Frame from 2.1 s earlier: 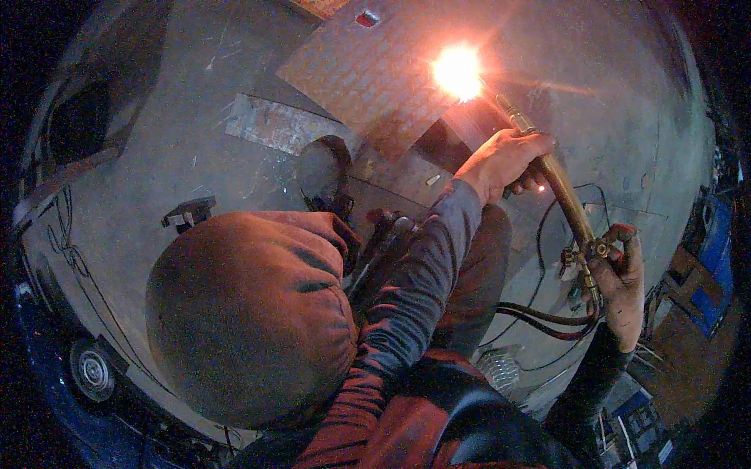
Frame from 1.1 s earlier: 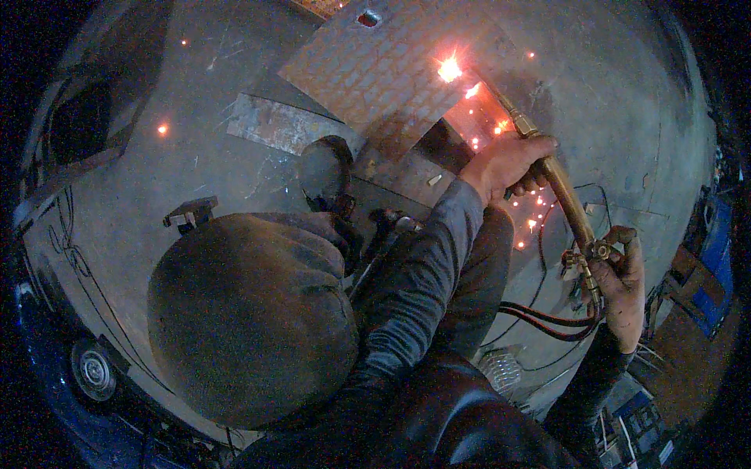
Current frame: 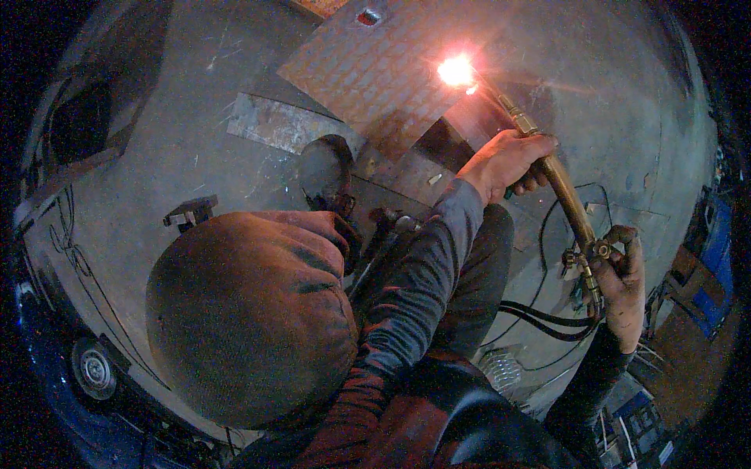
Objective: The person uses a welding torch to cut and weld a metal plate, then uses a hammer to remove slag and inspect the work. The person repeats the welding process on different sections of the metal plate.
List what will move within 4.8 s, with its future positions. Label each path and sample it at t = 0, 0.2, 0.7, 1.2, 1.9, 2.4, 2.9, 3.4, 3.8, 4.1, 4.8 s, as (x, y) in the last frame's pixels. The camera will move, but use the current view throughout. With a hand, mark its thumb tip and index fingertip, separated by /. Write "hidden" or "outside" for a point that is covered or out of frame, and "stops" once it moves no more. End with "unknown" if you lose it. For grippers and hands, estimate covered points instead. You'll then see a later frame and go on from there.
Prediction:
brass cutting torch with hoses: (562, 188) (561, 188) (563, 190) (564, 191) (563, 194) (563, 194) (563, 197) (564, 199) stops
left hand: (552, 141)/(549, 167) (551, 145)/(548, 171) (554, 144)/(551, 168) (556, 146)/(551, 170) (555, 149)/(551, 175) (555, 152)/(552, 178) (557, 154)/(554, 175) (559, 155)/(553, 180) (559, 159)/(554, 184) stops
right hand: (599, 258)/(609, 231) (600, 258)/(608, 229) (595, 261)/(609, 236) (596, 263)/(610, 234) (597, 262)/(609, 239) (598, 264)/(605, 240) (596, 264)/(608, 247) (596, 266)/(607, 249) (595, 271)/(608, 252) stops

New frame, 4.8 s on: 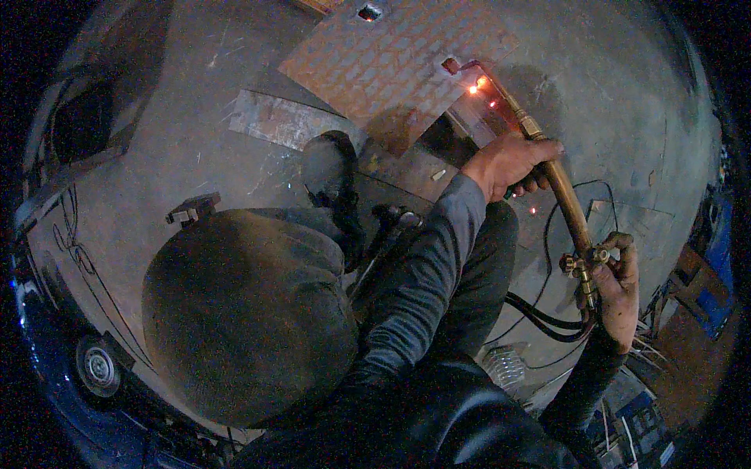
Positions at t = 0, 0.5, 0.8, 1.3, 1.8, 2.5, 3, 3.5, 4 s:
brass cutting torch with hoses: (562, 190) (563, 195) (562, 212) (571, 210) (602, 250) (628, 238) (637, 241) (605, 209) (532, 174)
small green lighter: (512, 195) (516, 185) (519, 179) (523, 170) (515, 117) hidden hidden hidden hidden
left hand: (559, 147)/(553, 171) (566, 152)/(555, 176) (554, 185)/(530, 192) (524, 187)/(519, 161) (539, 125)/(531, 108) (535, 209)/(535, 193) (618, 288)/(614, 265) (613, 230)/(595, 224) (539, 155)/(531, 171)
right hand: (598, 260)/(606, 240) (591, 267)/(600, 244) (585, 280)/(586, 260) (579, 289)/(586, 266) (584, 344)/(594, 314) (604, 340)/(601, 310) (604, 320)/(597, 301) (594, 299)/(593, 283) (556, 231)/(556, 219)

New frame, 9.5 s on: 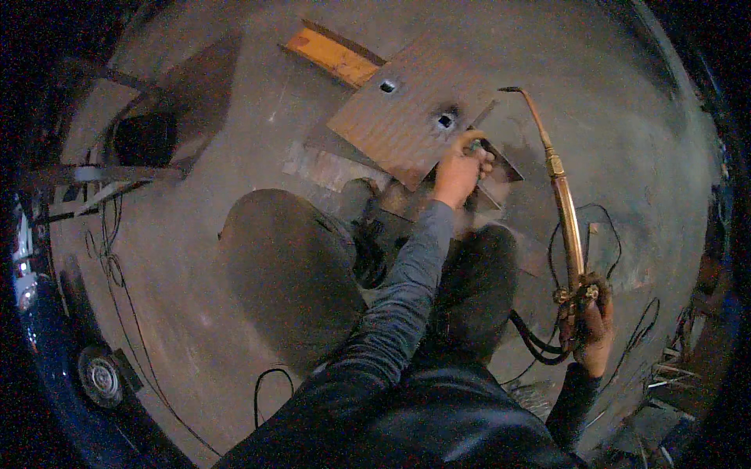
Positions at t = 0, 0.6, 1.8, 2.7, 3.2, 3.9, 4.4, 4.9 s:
brass cutting torch with hoses: (566, 215) (563, 208) (547, 83) (513, 66) (518, 68) (461, 127) (460, 136) (461, 138)
left hand: (483, 150)/(483, 140) (469, 91)/(463, 81) (559, 148)/(552, 144) (533, 128)/(530, 115) (539, 131)/(538, 125) (463, 100)/(458, 109) (460, 114)/(455, 124) (461, 115)/(456, 125)
right hand: (591, 294)/(587, 278) (588, 294)/(580, 280) (599, 153)/(589, 146) (554, 111)/(555, 108) (554, 122)/(552, 117) (481, 181)/(492, 162) (488, 179)/(497, 169) (488, 181)/(496, 171)

